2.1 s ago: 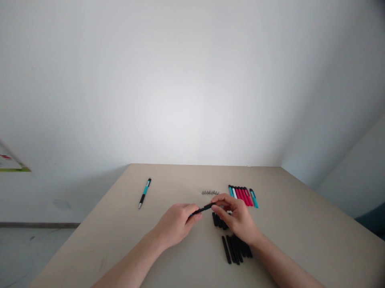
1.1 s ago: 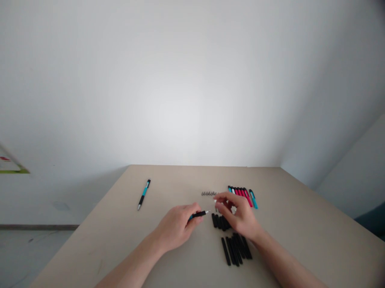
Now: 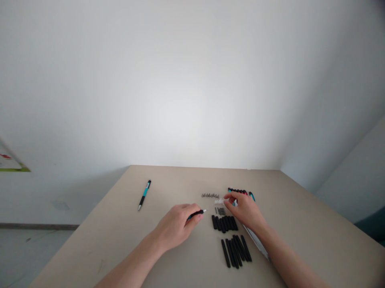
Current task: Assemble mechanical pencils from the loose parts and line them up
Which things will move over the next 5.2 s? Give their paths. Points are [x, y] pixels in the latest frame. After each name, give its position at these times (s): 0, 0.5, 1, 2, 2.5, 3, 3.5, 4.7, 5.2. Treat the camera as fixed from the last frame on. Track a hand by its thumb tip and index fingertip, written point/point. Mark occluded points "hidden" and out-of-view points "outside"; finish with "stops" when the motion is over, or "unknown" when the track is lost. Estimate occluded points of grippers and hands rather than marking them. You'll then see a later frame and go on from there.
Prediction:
small white plastic piece: hidden hidden [224, 201] [213, 206] [229, 204] [225, 202] hidden hidden hidden
left hand: [200, 215]/[200, 221] [199, 214]/[193, 226] [198, 212]/[194, 225] [201, 218]/[195, 228] stops
right hand: [227, 201]/[224, 200] [227, 199]/[224, 201] [226, 201]/[224, 202] [218, 206]/[216, 208] [235, 204]/[228, 205] [230, 201]/[224, 202] [229, 202]/[224, 200] [218, 229]/[208, 210] [224, 198]/[219, 194]

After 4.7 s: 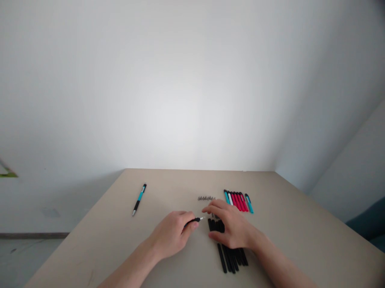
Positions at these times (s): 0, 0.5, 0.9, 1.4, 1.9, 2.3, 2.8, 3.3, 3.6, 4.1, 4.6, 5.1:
silver cone tip: hidden hidden hidden hidden [207, 208] [204, 209] [203, 214] [203, 217] [202, 218] [202, 217] [202, 220] [201, 223]
right hand: [215, 233]/[204, 214] [220, 201]/[215, 197] [216, 199]/[213, 202] [216, 197]/[215, 203] [211, 208]/[207, 210] [208, 209]/[204, 210] [205, 215]/[204, 218] [204, 219]/[200, 219] [202, 217]/[199, 219] [202, 220]/[200, 221] [203, 222]/[201, 223] [203, 222]/[203, 227]

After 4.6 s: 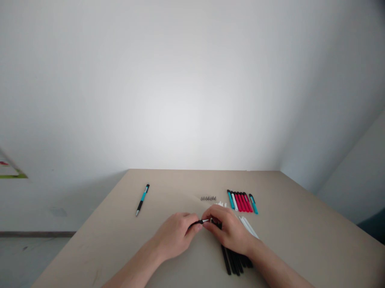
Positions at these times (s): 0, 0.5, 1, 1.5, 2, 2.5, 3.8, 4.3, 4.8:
teal mechanical pencil: [194, 224] [194, 226] [194, 216] [200, 205] [201, 203] [201, 206] [200, 205] [197, 205] [190, 224]
black grip sleeve: [200, 222] [200, 224] [203, 215] [213, 204] [214, 204] [211, 206] [211, 208] [206, 212] [192, 237]
silver cone tip: [206, 221] [205, 224] hidden hidden hidden hidden hidden hidden [195, 252]
left hand: [200, 224]/[198, 232] [200, 227]/[198, 234] [192, 218]/[191, 226] [185, 200]/[182, 214] [187, 199]/[185, 204] [188, 198]/[186, 205] [184, 197]/[184, 201] [185, 195]/[179, 192] [189, 199]/[185, 193]
right hand: [206, 223]/[204, 224] [206, 223]/[207, 228] [211, 213]/[215, 221] [219, 202]/[225, 216] [221, 201]/[227, 216] [217, 205]/[221, 217] [218, 207]/[227, 223] [211, 216]/[214, 231] [201, 228]/[211, 244]

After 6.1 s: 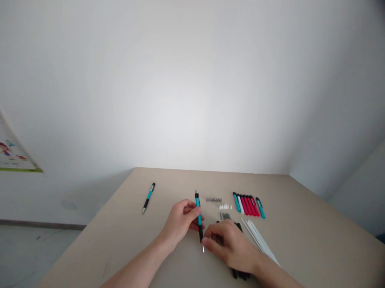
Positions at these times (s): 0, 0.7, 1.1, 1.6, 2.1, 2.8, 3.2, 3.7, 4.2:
teal mechanical pencil: [200, 222] [162, 188] [162, 190] [160, 194] [156, 191] stops
teal mechanical pencil: [149, 198] [149, 198] [149, 198] [149, 198] [153, 189] [152, 188] [154, 188] [154, 188] [155, 191]
left hand: [199, 206]/[197, 210] [161, 190]/[158, 192] [160, 192]/[157, 194] [158, 196]/[155, 196] [154, 194]/[151, 195] [153, 194]/[150, 193] [153, 194]/[153, 191] [152, 194]/[153, 191] [153, 197]/[153, 190]
right hand: [205, 240]/[209, 249] [207, 235]/[209, 242] [208, 235]/[209, 244] [208, 235]/[210, 244] [210, 235]/[212, 244] [210, 235]/[212, 244] [210, 234]/[212, 244] [211, 233]/[214, 242] [215, 227]/[218, 236]

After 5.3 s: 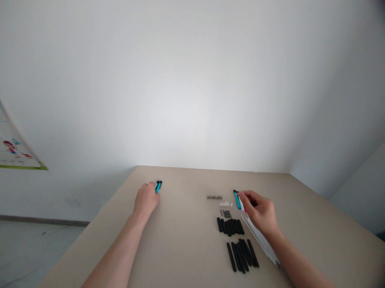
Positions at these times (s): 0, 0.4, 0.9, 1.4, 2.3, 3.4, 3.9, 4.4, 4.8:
left hand: [154, 192]/[155, 187] [152, 192]/[155, 189] [152, 192]/[153, 190] [153, 192]/[151, 193] [153, 191]/[150, 186] [155, 188]/[156, 184] [155, 188]/[151, 182] [150, 202]/[150, 189] [151, 198]/[150, 187]
right hand: [240, 194]/[239, 199] [240, 195]/[239, 200] [240, 195]/[239, 202] [240, 195]/[240, 202] [240, 195]/[239, 201] [247, 190]/[246, 196] stops

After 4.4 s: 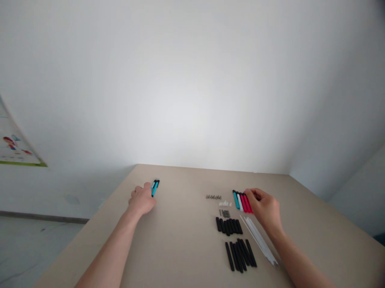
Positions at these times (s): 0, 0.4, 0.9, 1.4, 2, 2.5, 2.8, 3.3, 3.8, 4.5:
teal pencil barrel with black clip: hidden hidden hidden hidden [259, 206] [252, 190] [207, 205] [204, 205] stops
left hand: [148, 200]/[149, 188] [150, 197]/[149, 185] [154, 188]/[154, 182] [154, 187]/[153, 181] [187, 201]/[191, 203] [191, 207]/[196, 207] [202, 214]/[207, 197] [195, 205]/[199, 209] [196, 208]/[197, 212] [195, 212]/[197, 213]
right hand: [247, 190]/[246, 196] [247, 189]/[246, 195] [246, 190]/[245, 196] [252, 189]/[250, 194] [262, 202]/[264, 199] [253, 193]/[252, 190] [215, 208]/[212, 205] [227, 203]/[223, 200] [248, 216]/[245, 218] [248, 217]/[244, 219]

